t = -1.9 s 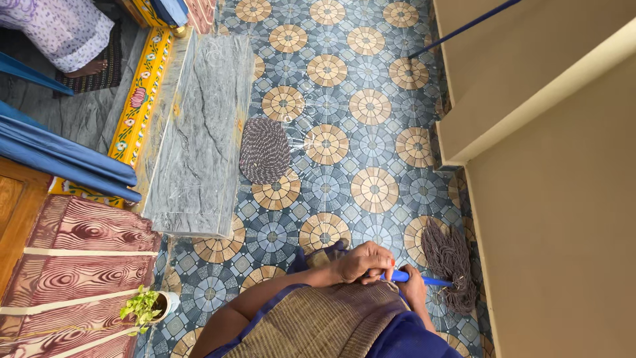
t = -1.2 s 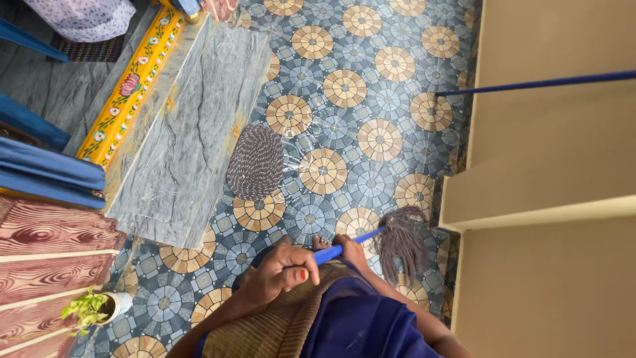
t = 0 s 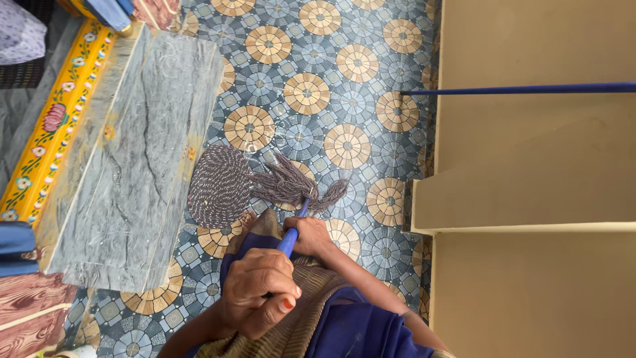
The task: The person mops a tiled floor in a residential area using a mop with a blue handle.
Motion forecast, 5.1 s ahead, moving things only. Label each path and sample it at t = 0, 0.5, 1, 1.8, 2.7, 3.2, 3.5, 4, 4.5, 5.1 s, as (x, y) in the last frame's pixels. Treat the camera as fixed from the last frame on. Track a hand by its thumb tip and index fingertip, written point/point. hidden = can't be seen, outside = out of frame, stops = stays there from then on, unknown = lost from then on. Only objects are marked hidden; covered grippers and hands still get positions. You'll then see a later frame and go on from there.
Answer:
blue-handled string mop: (304, 205) (366, 157) (397, 161) (358, 104) (357, 62) (423, 66) (401, 41) (320, 3) (305, 1) outside
left hand: (293, 301)/(292, 294) (321, 224)/(312, 226) (316, 173)/(310, 182) (324, 133)/(330, 144) (418, 106)/(408, 112) (402, 62)/(398, 69) (391, 33)/(389, 41) (380, 8)/(376, 13) (389, 9)/(382, 15) (388, 8)/(382, 15)
right hand: (284, 239)/(286, 232) (337, 194)/(341, 190) (352, 191)/(354, 180) (322, 171)/(319, 163) (343, 124)/(343, 120) (387, 108)/(386, 105) (373, 96)/(371, 93) (315, 80)/(308, 67) (314, 68)/(312, 60) (352, 50)/(355, 46)

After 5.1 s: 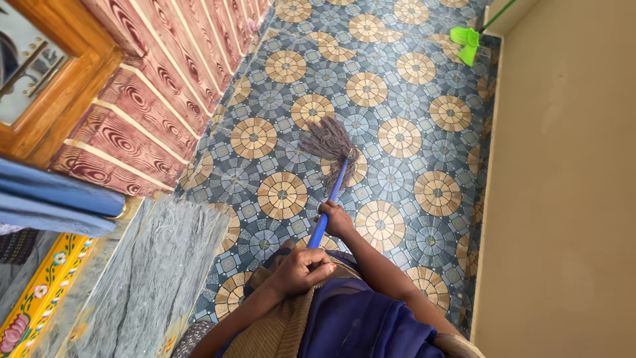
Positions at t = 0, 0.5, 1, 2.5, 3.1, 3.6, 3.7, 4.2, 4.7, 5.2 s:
blue-handled string mop: (342, 171) (393, 211) (387, 250) (389, 247) (359, 207) (242, 191) (232, 205) (284, 164) (409, 143) (429, 181)
left hand: (333, 268)/(325, 271) (330, 274)/(325, 274) (313, 296)/(310, 298) (334, 314)/(331, 315) (314, 295)/(309, 298) (316, 294)/(310, 297) (326, 289)/(322, 291) (367, 236)/(359, 239) (402, 214)/(394, 216) (382, 184)/(380, 192)
right hand: (316, 221)/(321, 214) (346, 237)/(351, 232) (339, 263)/(344, 256) (349, 269)/(353, 264) (329, 241)/(328, 233) (266, 253)/(262, 236) (263, 258)/(261, 243) (297, 213)/(295, 202) (374, 191)/(379, 183) (380, 209)/(383, 199)

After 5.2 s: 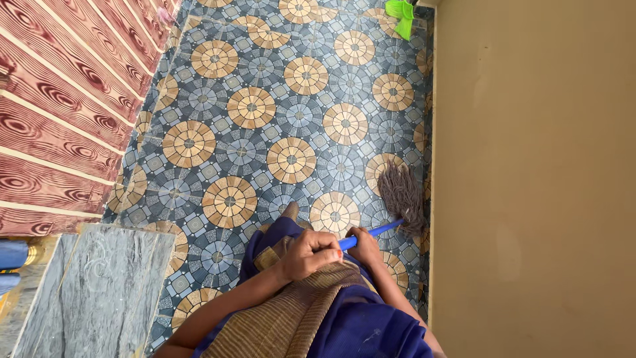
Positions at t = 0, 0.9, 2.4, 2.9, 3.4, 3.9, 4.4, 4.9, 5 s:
blue-handled string mop: (394, 224) (298, 105) (333, 44) (299, 78) (287, 52) (356, 31) (410, 98) (325, 44) (302, 39)
left hand: (339, 257)/(338, 263) (365, 189)/(363, 189) (401, 84)/(397, 92) (409, 67)/(406, 73) (377, 61)/(375, 64) (365, 85)/(364, 90) (345, 60)/(350, 68) (336, 54)/(341, 61) (349, 63)/(350, 68)
right hand: (348, 249)/(349, 237) (313, 159)/(309, 157) (337, 117)/(327, 112) (338, 131)/(335, 125) (312, 104)/(312, 100) (340, 96)/(340, 90) (368, 124)/(367, 118) (316, 117)/(311, 108) (304, 116)/(300, 107)

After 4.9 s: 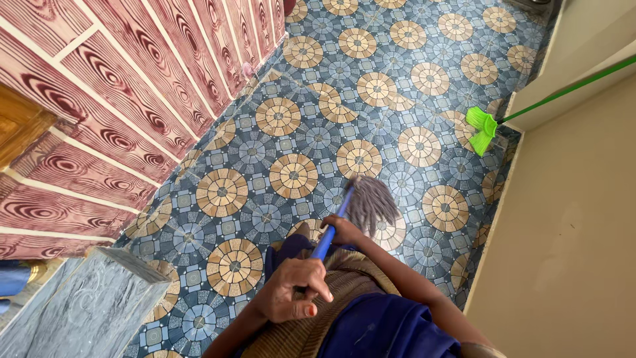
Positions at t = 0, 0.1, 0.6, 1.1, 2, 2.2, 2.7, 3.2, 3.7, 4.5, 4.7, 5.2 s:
blue-handled string mop: (348, 197) (322, 185) (283, 209) (384, 184) (455, 196) (409, 190) (349, 270) (319, 233) (359, 197) outside outside (399, 276)
left hand: (314, 310)/(328, 299) (329, 325)/(336, 312) (363, 319)/(366, 312) (390, 260)/(390, 263) (384, 250)/(391, 249) (415, 287)/(421, 281) (498, 294)/(494, 295) (449, 247)/(448, 253) (421, 272)/(428, 277) (570, 344)/(558, 337) (559, 331)/(549, 326) (550, 311)/(541, 313)
right hand: (324, 241)/(323, 228) (310, 237)/(310, 226) (297, 258)/(300, 247) (363, 225)/(364, 219) (403, 233)/(397, 234) (390, 234)/(385, 239) (379, 295)/(366, 300) (348, 261)/(338, 255) (368, 238)/(360, 232) (402, 339)/(388, 341) (409, 337)/(396, 342) (407, 283)/(394, 278)

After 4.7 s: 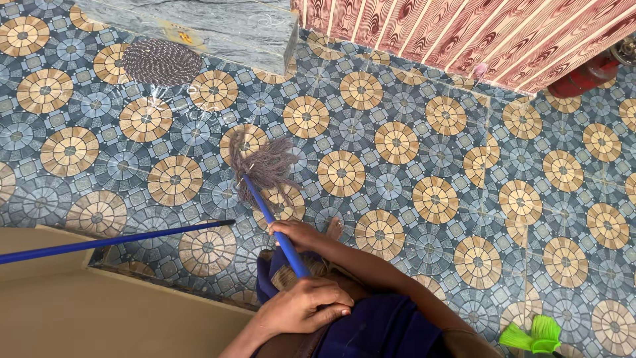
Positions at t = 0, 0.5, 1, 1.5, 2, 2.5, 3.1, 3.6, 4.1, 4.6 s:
blue-handled string mop: (253, 191) (339, 186) (459, 207) (505, 243) (488, 225) (375, 180) (379, 170) (466, 177) (478, 251) (413, 204)
left hand: (348, 315)/(349, 306) (368, 288)/(361, 285) (409, 223)/(406, 228) (482, 228)/(479, 220) (490, 239)/(468, 242) (502, 247)/(477, 251) (492, 241)/(465, 244) (478, 247)/(458, 242) (449, 235)/(436, 232) (405, 234)/(389, 223)
right hand: (277, 245)/(271, 232) (327, 228)/(327, 214) (404, 225)/(406, 216) (437, 238)/(442, 229) (427, 234)/(427, 224) (362, 219)/(357, 203) (365, 204)/(364, 192) (422, 202)/(429, 194) (429, 249)/(431, 242) (370, 224)/(367, 222)

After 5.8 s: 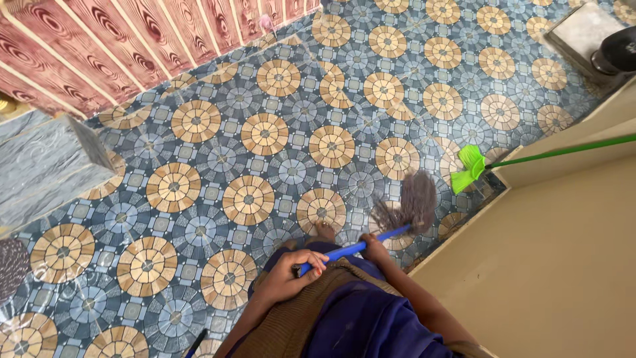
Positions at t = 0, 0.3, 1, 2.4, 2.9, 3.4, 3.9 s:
blue-handled string mop: (397, 231) (409, 239) (318, 127) (312, 73) (322, 85) (211, 94) (176, 111)
left hand: (322, 273)/(318, 271) (348, 250)/(338, 248) (366, 198)/(358, 205) (296, 124)/(293, 126) (269, 94)/(269, 100) (282, 71)/(268, 89) (268, 95)/(261, 102)
right hand: (357, 243)/(355, 235) (363, 246)/(367, 231) (316, 191)/(310, 179) (295, 124)/(294, 117) (285, 122)/(286, 123) (240, 132)/(241, 135) (217, 142)/(221, 142)

